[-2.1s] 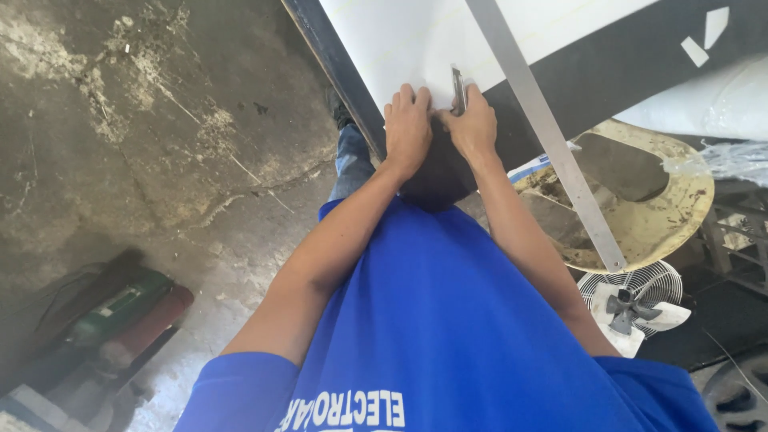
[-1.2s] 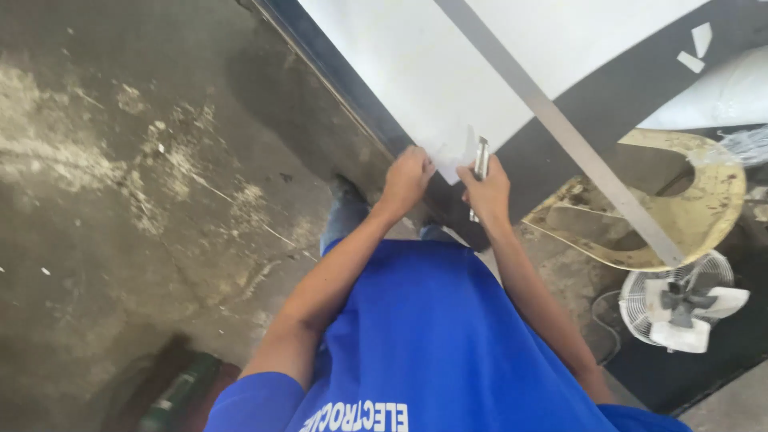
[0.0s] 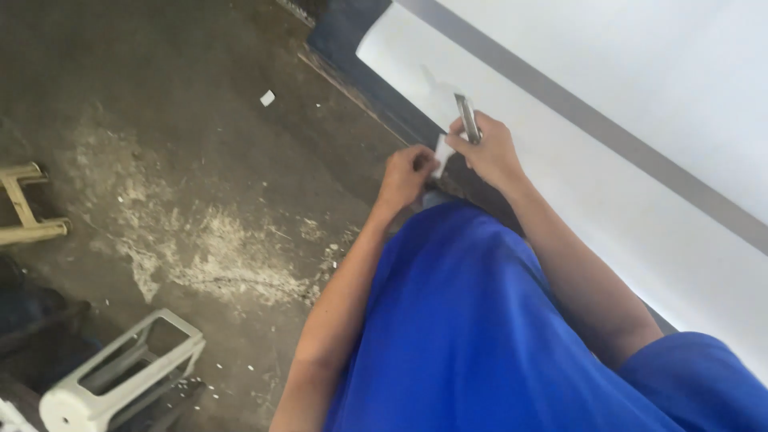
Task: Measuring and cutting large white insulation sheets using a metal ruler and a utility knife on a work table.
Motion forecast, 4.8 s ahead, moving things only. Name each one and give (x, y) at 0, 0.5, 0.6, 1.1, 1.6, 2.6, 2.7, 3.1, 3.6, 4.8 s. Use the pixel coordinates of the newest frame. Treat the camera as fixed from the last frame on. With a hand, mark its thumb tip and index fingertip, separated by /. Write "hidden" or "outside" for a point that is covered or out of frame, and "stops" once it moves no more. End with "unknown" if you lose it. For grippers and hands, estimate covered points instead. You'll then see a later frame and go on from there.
silver utility knife: (469, 122) (397, 60) (393, 60) (390, 81) (389, 81) (366, 75) (371, 83) (362, 90) stops
small white strip of insulation paper: (442, 155) (389, 56) (387, 53) (386, 58) (385, 54) (380, 37) (384, 41) (381, 44) (373, 43) (372, 51)
left hand: (438, 163)/(436, 157) (382, 70)/(383, 68) (378, 67)/(381, 64) (373, 58)/(375, 54) (371, 54)/(374, 48) (373, 24)/(390, 26) (379, 29)/(396, 36) (381, 33)/(388, 38) (374, 32)/(383, 35) (371, 34)/(382, 42)
right hand: (450, 137)/(453, 132) (372, 54)/(379, 58) (368, 46)/(377, 56) (373, 68)/(382, 74) (380, 60)/(385, 69) (363, 56)/(366, 75) (371, 66)/(369, 79) (365, 60)/(360, 82) (364, 60)/(360, 84) (358, 58)/(356, 81)

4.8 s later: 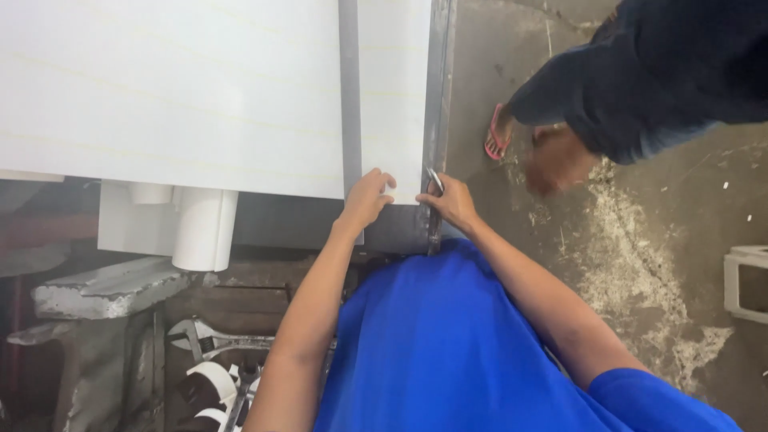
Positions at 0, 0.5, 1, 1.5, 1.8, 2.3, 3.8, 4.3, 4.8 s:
silver utility knife: (437, 184) (435, 181) (436, 181) (450, 215) (430, 222) (423, 224) (424, 223) (440, 191) (440, 192)
left hand: (391, 201)/(392, 187) (389, 199)/(391, 188) (390, 199)/(393, 188) (413, 196)/(406, 196) (413, 199)/(406, 194) (412, 200)/(411, 196) (413, 200)/(413, 196) (413, 199)/(413, 195) (393, 184)/(396, 181)
right hand: (416, 197)/(430, 191) (414, 197)/(429, 191) (414, 197)/(430, 191) (441, 201)/(433, 213) (423, 218)/(420, 228) (420, 223)/(420, 237) (416, 221)/(420, 233) (423, 197)/(430, 200) (420, 199)/(437, 201)

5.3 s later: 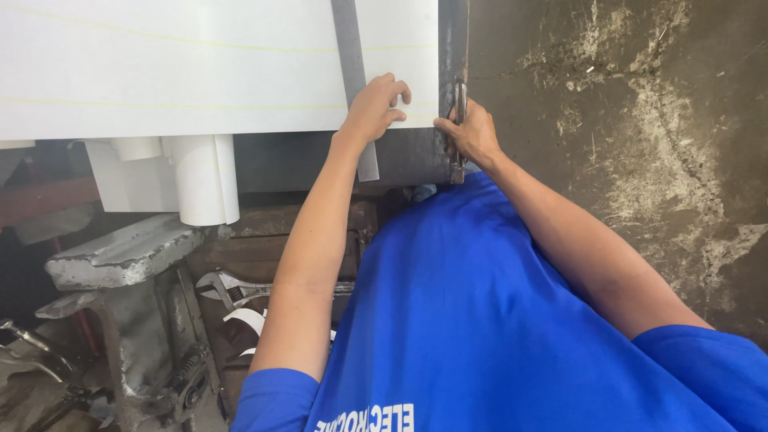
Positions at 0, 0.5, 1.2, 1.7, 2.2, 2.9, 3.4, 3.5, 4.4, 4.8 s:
silver utility knife: (461, 110) (459, 111) (461, 110) (461, 110) (458, 130) (462, 116) (451, 145) (449, 146) (443, 151) (464, 124)
left hand: (406, 116)/(405, 107) (406, 116)/(405, 106) (399, 113)/(405, 104) (409, 123)/(404, 104) (411, 122)/(405, 103) (412, 122)/(424, 114) (412, 122)/(426, 125) stops
right hand: (436, 122)/(453, 123) (436, 122)/(454, 122) (436, 122)/(455, 122) (436, 121)/(455, 121) (452, 131)/(453, 145) (439, 120)/(453, 126) (438, 144)/(442, 161) (436, 145)/(440, 162) (436, 148)/(445, 160) (448, 124)/(454, 135)

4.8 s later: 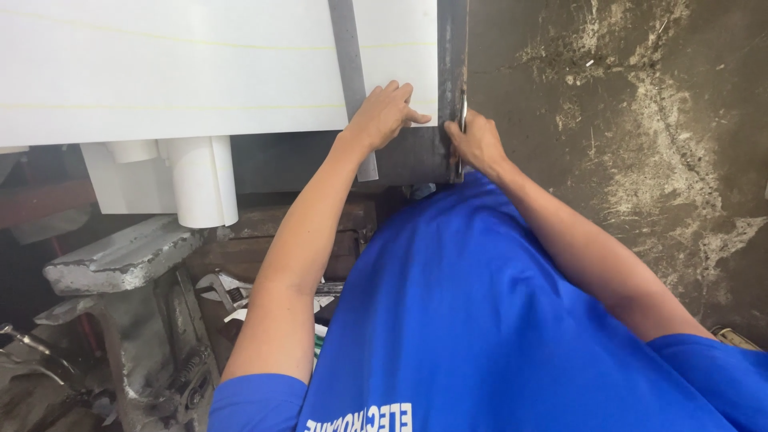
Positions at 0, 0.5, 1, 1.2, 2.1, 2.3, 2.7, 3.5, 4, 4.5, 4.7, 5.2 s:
silver utility knife: (462, 122) (460, 112) (463, 126) (415, 156) (401, 158) (401, 158) (401, 159) (409, 171) (441, 101) (427, 108) (420, 100) (404, 18)
small white strip of insulation paper: (420, 116) (419, 115) (420, 115) (421, 116) (420, 117) (419, 117) (421, 117) (419, 111) (415, 116) (417, 122) (404, 108) (394, 27)
left hand: (408, 120)/(424, 121) (404, 121)/(418, 120) (408, 122)/(410, 111) (409, 122)/(411, 111) (408, 123)/(411, 113) (408, 124)/(412, 113) (408, 123)/(415, 112) (404, 117)/(420, 112) (407, 127)/(411, 109) (410, 132)/(413, 116) (393, 127)/(376, 115) (407, 122)/(387, 137)
right hand: (446, 122)/(453, 134) (434, 119)/(449, 127) (436, 125)/(451, 139) (411, 159)/(424, 175) (397, 153)/(401, 171) (397, 156)/(404, 169) (395, 156)/(405, 168) (397, 162)/(402, 180) (424, 108)/(422, 94) (425, 124)/(426, 111) (422, 116)/(424, 104) (411, 40)/(402, 13)

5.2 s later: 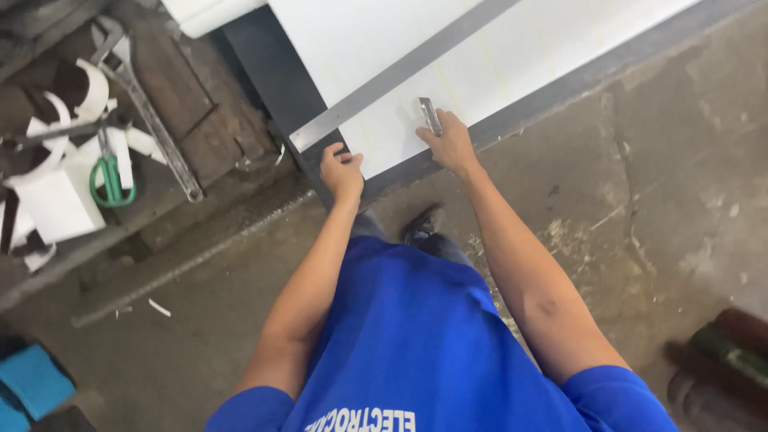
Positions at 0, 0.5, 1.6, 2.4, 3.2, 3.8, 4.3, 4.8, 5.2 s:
silver utility knife: (431, 119) (437, 115) outside outside hidden hidden outside outside outside
long metal ruler: (432, 50) (432, 50) (432, 50) outside outside (588, 40) (621, 25) (615, 15) (616, 7)
small white strip of insulation paper: (421, 114) (426, 113) outside (627, 37) outside hidden hidden (574, 39) (529, 66)
left hand: (360, 158)/(340, 148) (356, 158)/(349, 145) (366, 140)/(342, 123) (625, 29)/(603, 34) outside (570, 32)/(555, 66) (618, 17)/(545, 50) (604, 9)/(538, 44) (539, 50)/(508, 66)
right hand: (417, 131)/(435, 116) (428, 128)/(438, 114) (574, 4)/(588, 1) outside outside unknown

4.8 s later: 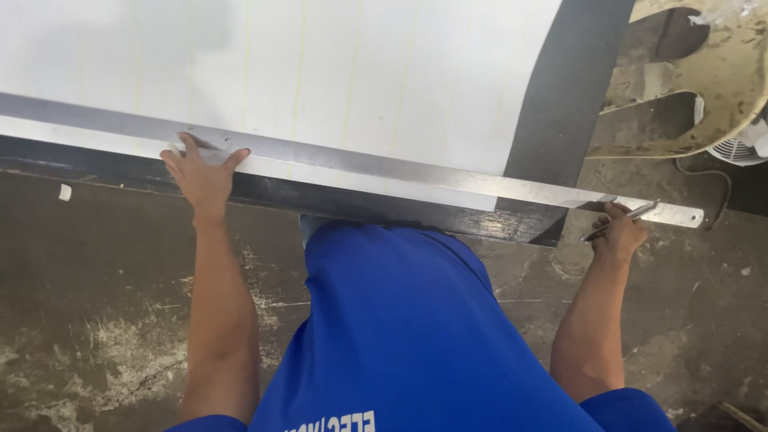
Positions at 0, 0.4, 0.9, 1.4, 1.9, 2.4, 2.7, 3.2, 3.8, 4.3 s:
silver utility knife: (624, 218) (604, 199) (227, 90) outside outside outside outside outside (80, 91) (94, 94)
long metal ruler: (318, 157) (326, 154) (199, 135) (131, 117) (110, 111) (111, 111) (128, 113) (157, 118) (207, 122) (230, 130)
small white strip of insulation paper: (209, 152) (195, 146) (53, 126) outside (5, 105) (11, 117) (26, 114) (23, 104) hidden hidden
left hand: (247, 146)/(179, 134) (208, 139)/(176, 132) (113, 124)/(45, 118) (70, 104)/outside (74, 105)/(5, 98) (81, 105)/outside (96, 107)/outside (99, 106)/(1, 94) (110, 103)/(5, 94) (111, 101)/(8, 94)
right hand: (609, 207)/(612, 207) (592, 181)/(593, 185) (243, 105)/(237, 93) outside outside outside outside outside (112, 91)/(89, 84) (122, 89)/(102, 81)

